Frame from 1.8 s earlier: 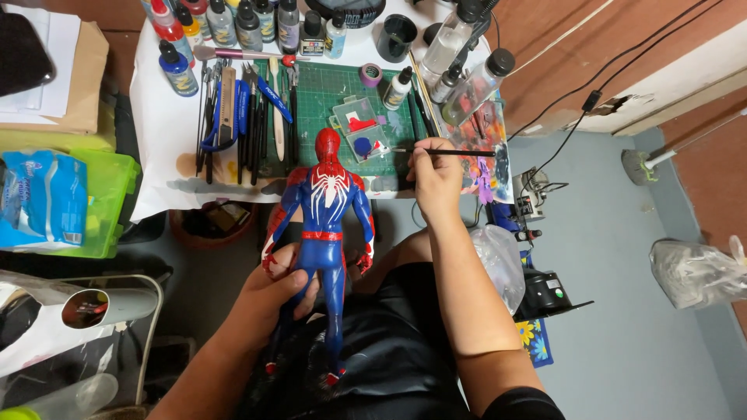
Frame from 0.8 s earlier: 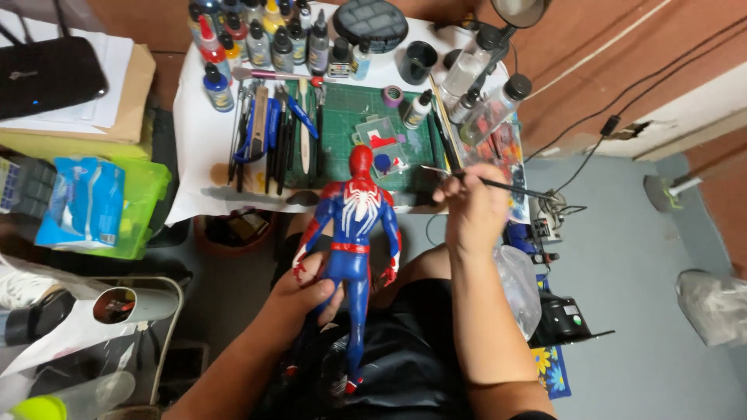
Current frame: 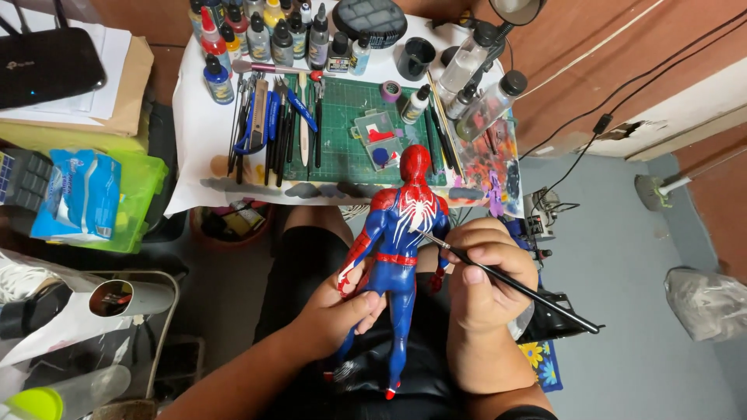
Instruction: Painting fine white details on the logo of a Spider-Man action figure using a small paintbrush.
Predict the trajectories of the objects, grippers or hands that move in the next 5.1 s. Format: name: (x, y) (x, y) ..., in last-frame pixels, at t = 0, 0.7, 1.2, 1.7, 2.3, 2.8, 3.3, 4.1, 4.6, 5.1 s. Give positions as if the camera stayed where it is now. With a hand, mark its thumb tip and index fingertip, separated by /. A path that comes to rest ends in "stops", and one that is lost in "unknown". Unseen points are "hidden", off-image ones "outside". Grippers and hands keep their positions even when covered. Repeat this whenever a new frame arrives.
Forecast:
thin black paintbrush: (504, 279) (530, 301) (531, 297) (526, 291) stops
left hand: (378, 296)/(390, 284) (387, 302)/(385, 308) (386, 299)/(381, 309) (383, 299)/(380, 311) (385, 299)/(384, 303) (386, 299)/(383, 305) (385, 300)/(385, 302) (386, 301)/(373, 316) (385, 300)/(380, 308) (385, 298)/(385, 305)
right hand: (467, 265)/(472, 256) (499, 289)/(505, 278) (498, 281)/(502, 271) (489, 270)/(493, 263) stops

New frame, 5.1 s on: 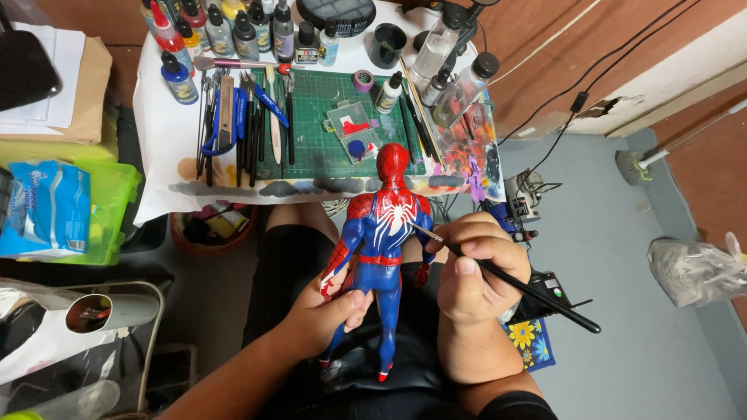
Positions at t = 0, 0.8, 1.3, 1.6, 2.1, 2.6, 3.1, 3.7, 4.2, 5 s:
Spider-Man action figure: (379, 258) (380, 258) (380, 258) (380, 258) (380, 257) (380, 258) (380, 257) (381, 257) (381, 257) (323, 214)
thin black paintbrush: (502, 275) (505, 275) (507, 278) (504, 275) (505, 277) (504, 277) (506, 277) (508, 280) (507, 279) (445, 145)
left hand: (366, 293)/(366, 301) (366, 294)/(368, 297) (367, 293)/(365, 305) (365, 294)/(371, 292) (366, 295)/(368, 295) (366, 293)/(366, 300) (366, 293)/(367, 298) (364, 296)/(378, 282) (365, 293)/(383, 273) (316, 254)/(329, 238)
right hand: (464, 259)/(466, 251) (465, 261)/(467, 253) (466, 265)/(466, 258) (464, 261)/(467, 252) (465, 262)/(469, 253) (464, 261)/(466, 253) (466, 262)/(468, 254) (467, 265)/(467, 257) (464, 264)/(467, 257) (424, 145)/(424, 144)

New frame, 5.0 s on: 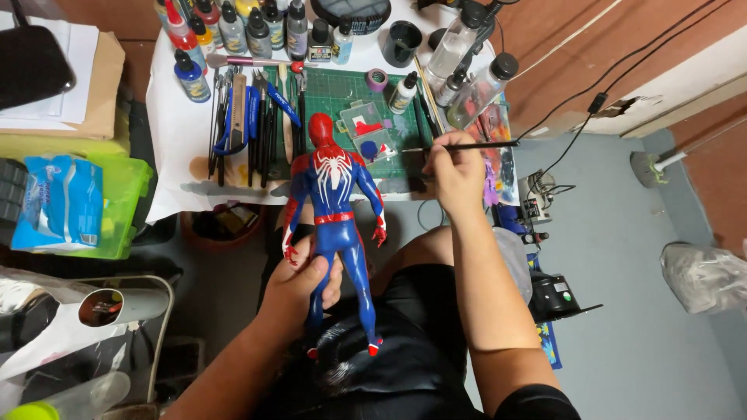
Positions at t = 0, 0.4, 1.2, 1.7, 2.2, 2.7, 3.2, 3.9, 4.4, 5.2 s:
Spider-Man action figure: (334, 217) (328, 213) (381, 226) (388, 232) stops
thin black paintbrush: (460, 147) (432, 134) (493, 248) (483, 258) (478, 261) (475, 262) (477, 264) (480, 267) stops
left hand: (327, 258)/(340, 242) (320, 252)/(332, 235) (373, 270)/(380, 260) (379, 276)/(389, 269) stops
right hand: (438, 147)/(437, 146) (414, 140)/(412, 136) (464, 235)/(471, 227) (455, 240)/(462, 234) (449, 240)/(455, 234) (443, 238)/(451, 234) (444, 241)/(453, 236) stops

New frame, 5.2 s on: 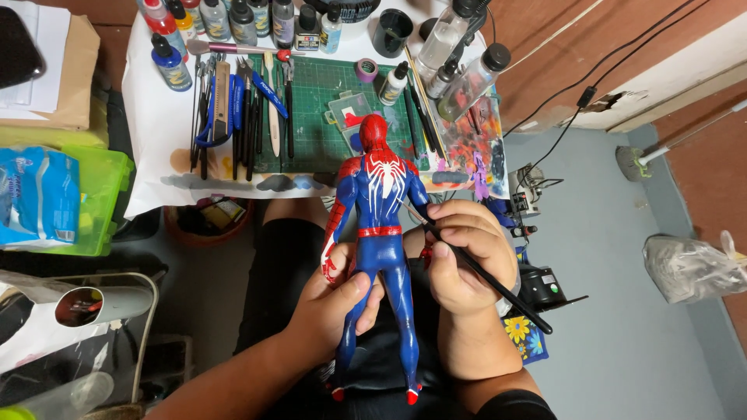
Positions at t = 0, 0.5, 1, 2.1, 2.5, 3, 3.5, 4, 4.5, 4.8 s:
Spider-Man action figure: (379, 233) (379, 234) (380, 233) (378, 232) (378, 232) (378, 232) (351, 211) (334, 212) (320, 212) (318, 211)
thin black paintbrush: (474, 265) (473, 268) (475, 269) (473, 270) (475, 272) (484, 268) (518, 213) (471, 160) (426, 123) (419, 120)
left hand: (368, 276)/(377, 267) (368, 277)/(377, 267) (369, 276)/(379, 265) (369, 275)/(377, 271) (369, 276)/(375, 271) (367, 274)/(374, 269) (341, 246)/(352, 238) (327, 248)/(338, 234) (311, 245)/(319, 232) (311, 244)/(317, 234)
right hand: (438, 241)/(446, 237) (436, 245)/(444, 239) (437, 246)/(444, 242) (433, 249)/(439, 243) (431, 249)/(438, 245) (442, 248)/(446, 241) (510, 211)/(511, 198) (456, 156)/(455, 152) (406, 127)/(406, 130) (398, 130)/(401, 132)

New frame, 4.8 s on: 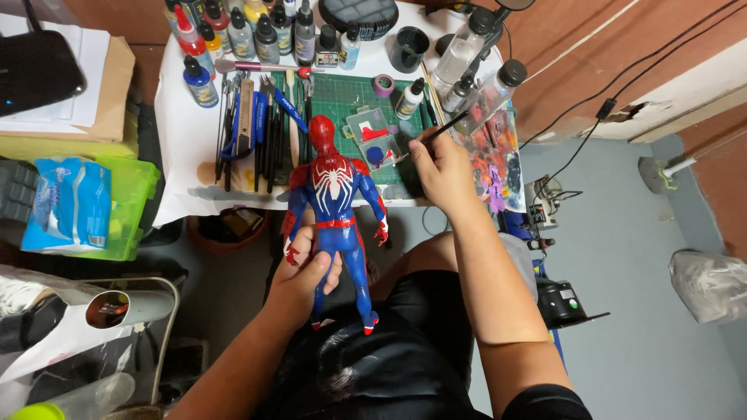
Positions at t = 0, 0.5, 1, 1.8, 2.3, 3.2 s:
Spider-Man action figure: (335, 222) (364, 222) (389, 234) (397, 253) stops
thin black paintbrush: (435, 134) (527, 217) (503, 271) (532, 278) (532, 284) (536, 266)
left hand: (328, 254)/(334, 245) (351, 251)/(364, 241) (373, 263)/(391, 252) (384, 281)/(393, 268) stops
right hand: (415, 143)/(418, 145) (495, 213)/(499, 200) (471, 261)/(479, 249) (496, 266)/(499, 257) (493, 267)/(495, 260) (499, 253)/(499, 245)

